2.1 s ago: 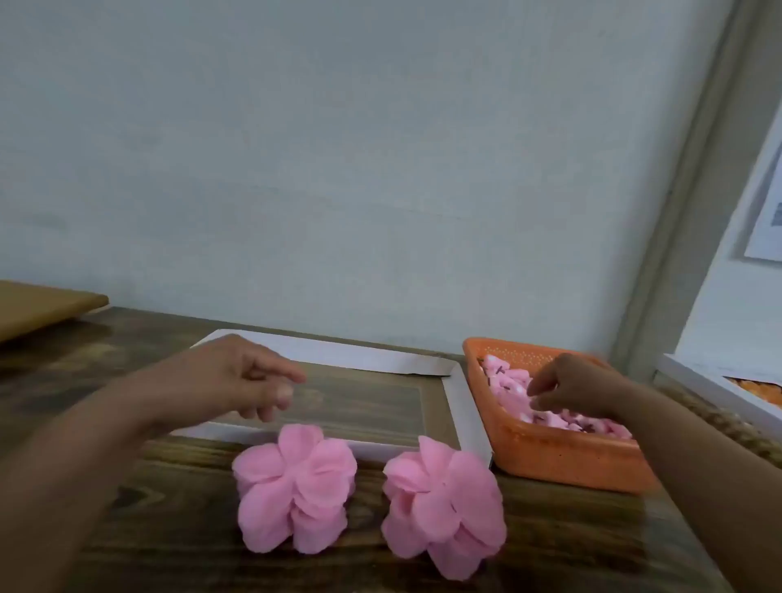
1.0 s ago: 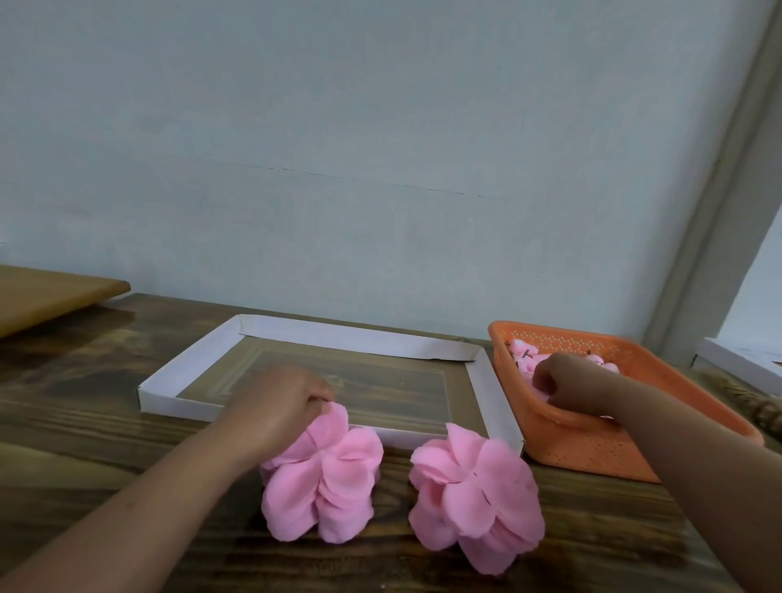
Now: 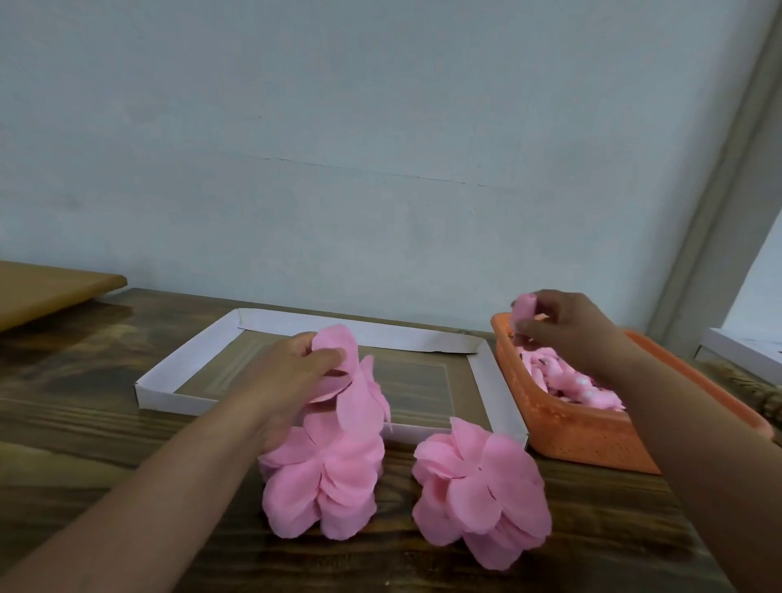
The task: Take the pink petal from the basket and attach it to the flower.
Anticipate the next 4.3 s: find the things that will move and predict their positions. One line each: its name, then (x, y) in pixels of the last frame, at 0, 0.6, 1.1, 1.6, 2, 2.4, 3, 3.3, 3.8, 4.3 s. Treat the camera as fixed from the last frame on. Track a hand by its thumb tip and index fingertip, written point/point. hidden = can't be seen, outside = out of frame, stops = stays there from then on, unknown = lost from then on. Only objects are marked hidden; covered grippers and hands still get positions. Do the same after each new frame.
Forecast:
pink five-lobed petal sheet: (351, 381) (388, 390) (365, 384) (376, 382) (373, 379) (383, 388) (382, 392) (388, 399) (399, 411) (380, 419)
pink flower bud with stem: (524, 313) (420, 346) (403, 365) (413, 356) (429, 340) (409, 357) (396, 373) (401, 364) (414, 365) (398, 388)
left hand: (342, 349)/(349, 347) (378, 358)/(396, 363) (394, 366)/(399, 367) (380, 365)/(385, 370) (367, 359)/(381, 373) (380, 360)/(396, 365) (374, 362)/(392, 371) (383, 367)/(400, 376) (386, 381)/(411, 386) (377, 371)/(392, 396)
right hand: (522, 323)/(516, 326) (411, 362)/(410, 340) (396, 384)/(389, 360) (403, 374)/(398, 354) (415, 355)/(420, 334) (395, 371)/(395, 351) (396, 385)/(393, 352) (392, 384)/(401, 311) (405, 384)/(398, 366) (398, 403)/(383, 380)

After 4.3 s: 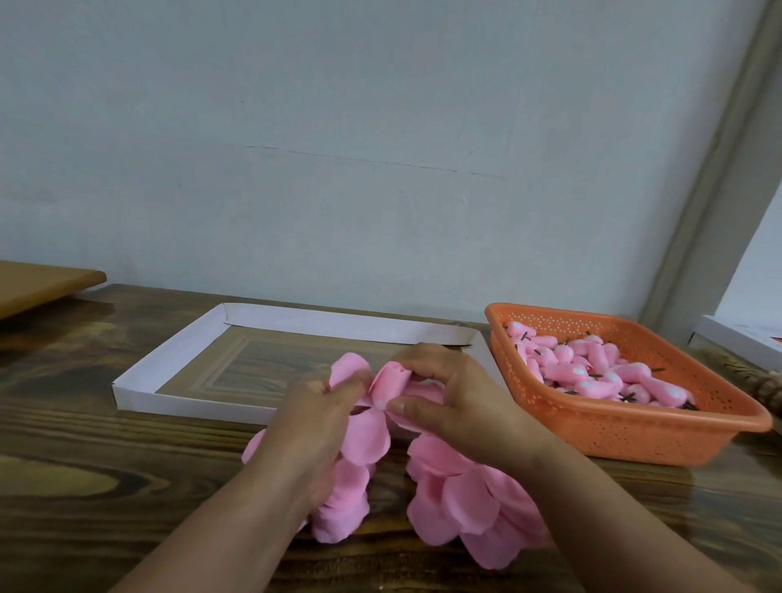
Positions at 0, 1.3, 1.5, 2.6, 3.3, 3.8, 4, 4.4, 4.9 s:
pink five-lobed petal sheet: (371, 416) (403, 435) (401, 438) (401, 428) (402, 438) (401, 430) (411, 402) (400, 423) (400, 430)
pink flower bud with stem: (390, 383) (402, 398) (401, 398) (404, 386) (407, 395) (405, 397) (423, 378) (409, 388) (399, 400)
left hand: (368, 366)/(383, 391) (390, 364)/(410, 407) (387, 363)/(416, 407) (397, 384)/(412, 392) (404, 396)/(418, 415) (393, 381)/(411, 400) (385, 386)/(402, 386) (371, 373)/(385, 395) (388, 365)/(409, 402)
right hand: (389, 399)/(373, 375) (395, 416)/(380, 355) (396, 417)/(385, 383) (388, 412)/(406, 384) (388, 422)/(396, 395) (408, 372)/(409, 384) (429, 360)/(431, 370) (415, 366)/(416, 375) (395, 380)/(393, 390)

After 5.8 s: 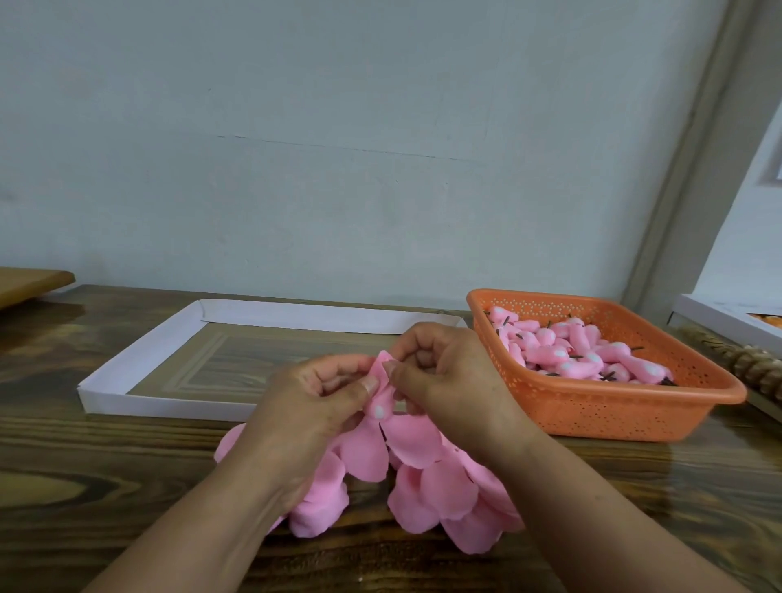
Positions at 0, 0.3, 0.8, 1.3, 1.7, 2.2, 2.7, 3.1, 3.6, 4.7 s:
pink five-lobed petal sheet: (384, 424) (385, 425) (393, 401) (393, 405) (395, 402) (392, 408) stops
pink flower bud with stem: (382, 385) (382, 387) (391, 365) (388, 365) (395, 359) (389, 365) (385, 371) (385, 366) (383, 369) (378, 377)
left hand: (387, 382)/(399, 361) (389, 377)/(396, 367) (351, 377)/(384, 376) (370, 381)/(375, 367) (379, 380)/(387, 369) (373, 383)/(382, 370) (392, 383)/(405, 377) (383, 380)/(405, 362) (383, 379)/(409, 379) (382, 381)/(405, 376)
right hand: (379, 360)/(386, 372) (376, 365)/(378, 374) (394, 356)/(396, 360) (386, 354)/(392, 364) (393, 345)/(400, 361) (391, 357)/(398, 368) (373, 373)/(388, 375) (382, 362)/(395, 367) (375, 358)/(388, 372) (375, 370)/(385, 381)

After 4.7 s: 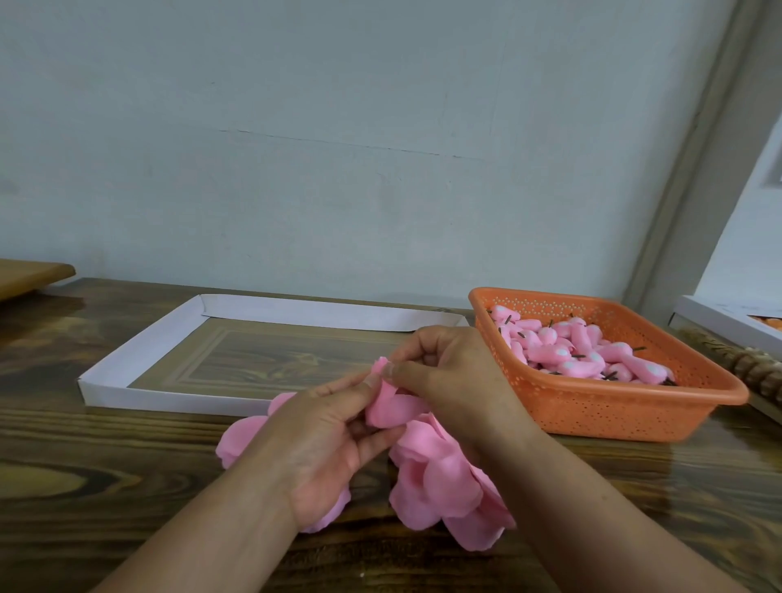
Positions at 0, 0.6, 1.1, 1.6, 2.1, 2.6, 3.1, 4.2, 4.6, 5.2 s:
pink five-lobed petal sheet: (391, 403) (390, 403) (387, 390) (390, 387) (396, 393) (399, 396) (376, 374) (391, 365) (384, 362) (381, 362)
pink flower bud with stem: (381, 373) (387, 376) (387, 363) (392, 359) (401, 359) (405, 362) (381, 350) (395, 338) (386, 334) (385, 333)
left hand: (385, 376)/(408, 372) (385, 377)/(384, 374) (384, 383)/(395, 373) (385, 377)/(409, 369) (379, 377)/(412, 372) (394, 398)/(410, 384) (374, 375)/(391, 368) (395, 373)/(403, 358) (370, 366)/(385, 353) (369, 366)/(388, 348)
right hand: (379, 366)/(388, 376) (386, 369)/(402, 379) (393, 353)/(396, 375) (388, 379)/(389, 363) (390, 378)/(398, 369) (386, 382)/(396, 373) (417, 427)/(373, 332) (383, 363)/(399, 359) (387, 386)/(395, 372) (395, 360)/(406, 361)

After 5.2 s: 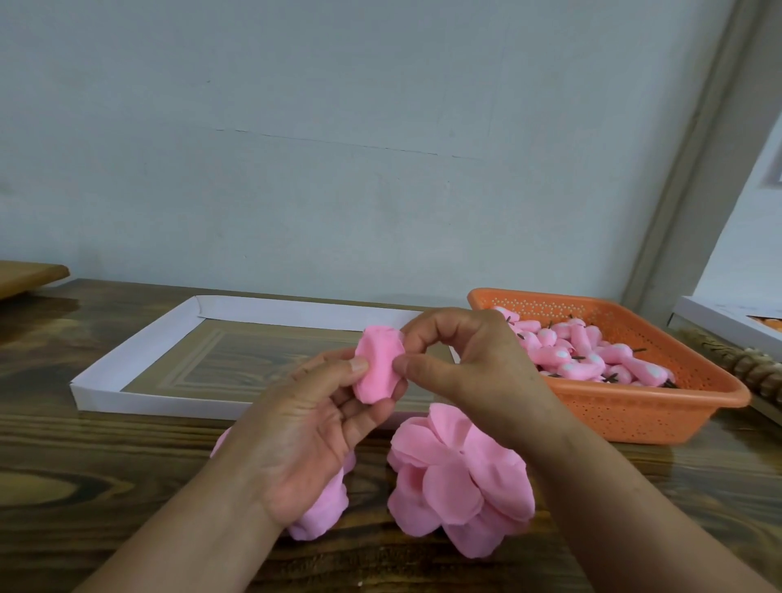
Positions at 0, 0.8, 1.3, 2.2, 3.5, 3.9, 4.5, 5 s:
pink five-lobed petal sheet: (379, 366) (385, 374) (388, 379) (386, 375) (390, 427) (372, 470) (356, 361) (397, 339)
pink flower bud with stem: (382, 336) (389, 344) (394, 348) (392, 346) hidden hidden hidden hidden
left hand: (366, 370)/(386, 351) (373, 382)/(397, 366) (382, 385)/(405, 371) (380, 382)/(393, 365) (431, 440)/(436, 428) (435, 428)/(437, 452) (349, 298)/(398, 318) (410, 277)/(448, 309)
right hand: (393, 363)/(404, 365) (396, 377)/(403, 376) (400, 375)/(414, 382) (396, 354)/(406, 372) (389, 398)/(386, 406) (372, 410)/(354, 409) (362, 384)/(377, 375) (388, 356)/(397, 352)

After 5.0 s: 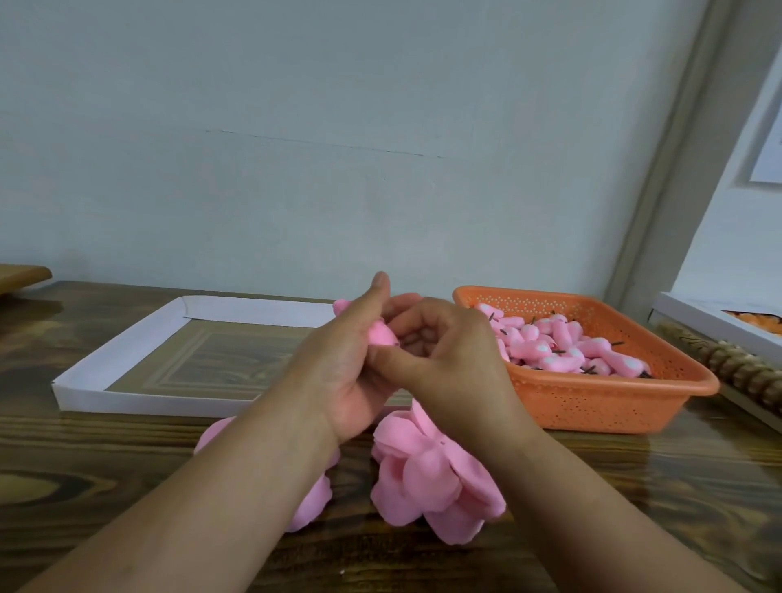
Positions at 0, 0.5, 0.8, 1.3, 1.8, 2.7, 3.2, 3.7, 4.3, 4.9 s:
pink five-lobed petal sheet: (378, 333) (377, 329) (370, 304) (390, 342) (367, 347) (375, 352) (371, 354) (369, 373) (369, 355) (364, 351)
pink flower bud with stem: hidden hidden hidden (392, 359) hidden hidden hidden (371, 387) (373, 370) hidden
pink five-lobed petal sheet: (435, 455) (435, 455) (435, 455) (435, 455) (440, 456) (441, 453) (432, 439) (444, 325) (402, 348) (373, 340)
left hand: (390, 272)/(426, 302) (371, 264)/(391, 310) (391, 266)/(415, 318) (386, 290)/(408, 333) (370, 300)/(382, 342) (387, 302)/(395, 353) (380, 296)/(388, 350) (373, 318)/(388, 363) (350, 296)/(382, 341) (349, 302)/(393, 338)
right hand: (368, 348)/(376, 344) (369, 343)/(370, 345) (374, 339)/(388, 359) (443, 388)/(425, 390) (430, 394)/(408, 396) (422, 403)/(402, 403) (438, 375)/(429, 378) (478, 298)/(470, 286) (437, 339)/(425, 334) (362, 362)/(381, 349)

